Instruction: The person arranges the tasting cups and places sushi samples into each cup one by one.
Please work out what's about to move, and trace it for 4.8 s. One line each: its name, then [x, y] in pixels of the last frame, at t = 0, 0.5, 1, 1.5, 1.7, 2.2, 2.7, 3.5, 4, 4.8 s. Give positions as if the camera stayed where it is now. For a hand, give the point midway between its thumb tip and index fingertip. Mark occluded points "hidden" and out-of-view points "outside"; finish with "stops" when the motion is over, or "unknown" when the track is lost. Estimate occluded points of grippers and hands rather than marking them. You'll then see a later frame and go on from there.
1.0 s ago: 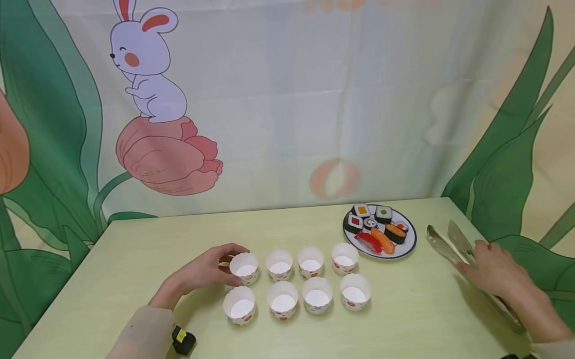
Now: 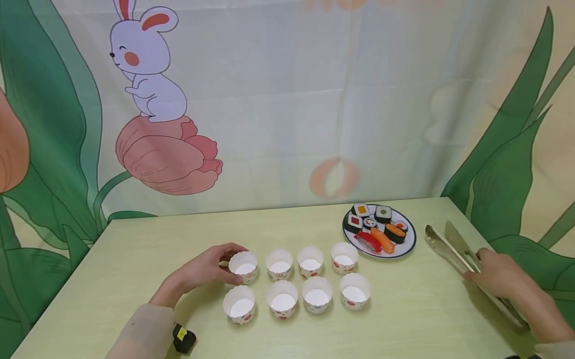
metal serving tongs: [473, 268] [464, 252] [464, 251] [455, 242] [445, 243] [435, 245] [433, 246] [422, 238] [397, 237] [372, 242]
seaweed-wrapped sushi with orange roe: [395, 232] [395, 232] [395, 232] [395, 232] [395, 232] [395, 232] [396, 233] [381, 220] [356, 223] [331, 231]
right hand: [445, 258] [442, 245] [444, 247] [435, 242] [427, 242] [420, 244] [417, 247] [406, 239] [388, 240] [369, 241]

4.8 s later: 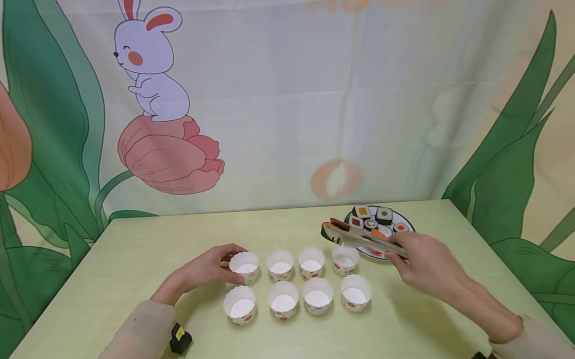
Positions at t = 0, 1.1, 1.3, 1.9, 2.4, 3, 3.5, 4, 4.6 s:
metal serving tongs: [373, 243] [345, 252] [338, 254] [323, 254] [309, 257] [297, 258] [289, 257] [283, 258] [280, 259]
seaweed-wrapped sushi with orange roe: [332, 232] [304, 244] [297, 247] [281, 248] [269, 254] [257, 256] [249, 257] [244, 257] [241, 258]
right hand: [370, 243] [343, 250] [339, 253] [325, 253] [313, 255] [302, 255] [294, 254] [289, 255] [286, 256]

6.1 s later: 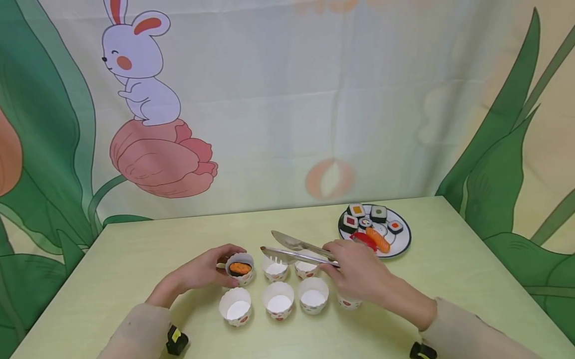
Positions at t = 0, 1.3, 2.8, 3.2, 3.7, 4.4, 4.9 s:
metal serving tongs: [311, 255] [358, 246] [388, 238] [391, 239] [390, 242] [393, 246] [396, 246]
left hand: [242, 258] [241, 250] [261, 250] [265, 251] [267, 250] [270, 251] [272, 252]
right hand: [311, 251] [350, 247] [377, 239] [383, 244] stops

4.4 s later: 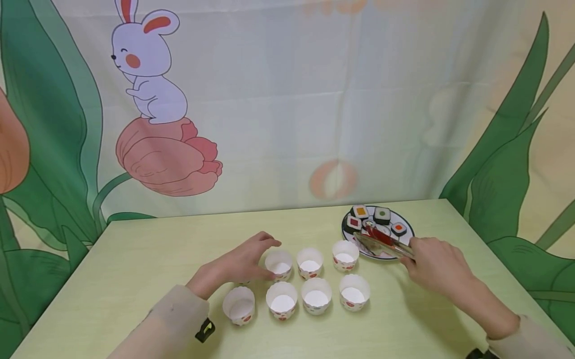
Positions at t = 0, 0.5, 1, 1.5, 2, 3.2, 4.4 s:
metal serving tongs: [397, 247] [399, 247] [402, 247] [404, 247] [404, 247] [371, 243] [339, 253]
red tuna nigiri sushi: [368, 242] [368, 242] [368, 242] [368, 241] [368, 239] [330, 234] [296, 247]
right hand: [387, 252] [387, 250] [390, 251] [393, 250] [394, 249] [366, 244] [340, 255]

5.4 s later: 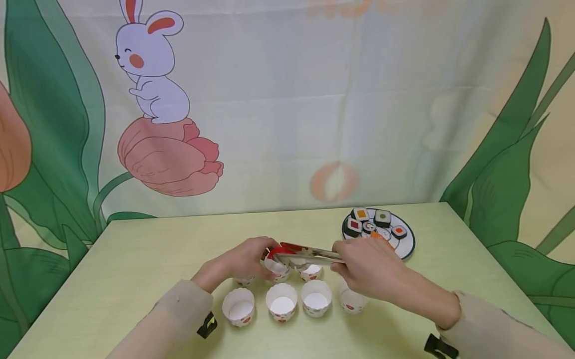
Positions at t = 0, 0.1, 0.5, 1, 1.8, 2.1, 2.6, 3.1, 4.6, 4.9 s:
metal serving tongs: [321, 257] [320, 258] [318, 257] [315, 257] [318, 254] [322, 250] [343, 243] [361, 237] [383, 231] [385, 231]
left hand: [274, 254] [274, 254] [273, 254] [273, 254] [274, 255] [274, 254] [273, 255] [274, 252] [288, 249] [293, 249]
right hand: [326, 257] [326, 257] [323, 257] [321, 257] [320, 254] [324, 251] [341, 247] [353, 239] [373, 235] [375, 236]

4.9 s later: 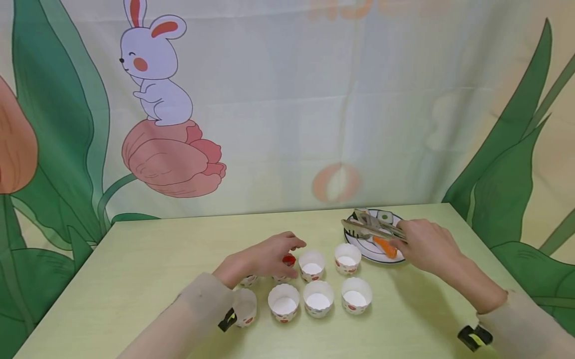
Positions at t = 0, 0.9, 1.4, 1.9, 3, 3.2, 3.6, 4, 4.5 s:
metal serving tongs: [386, 231] [387, 233] [387, 233] [388, 232] [388, 231] [388, 230] [382, 233] [375, 238] [364, 246]
square sushi roll with red center: [356, 227] [356, 227] [356, 227] [356, 227] [356, 227] [354, 225] [346, 227] [337, 234] [328, 242]
right hand: [377, 237] [375, 237] [375, 234] [377, 234] [378, 234] [377, 232] [375, 233] [369, 239] [362, 244]

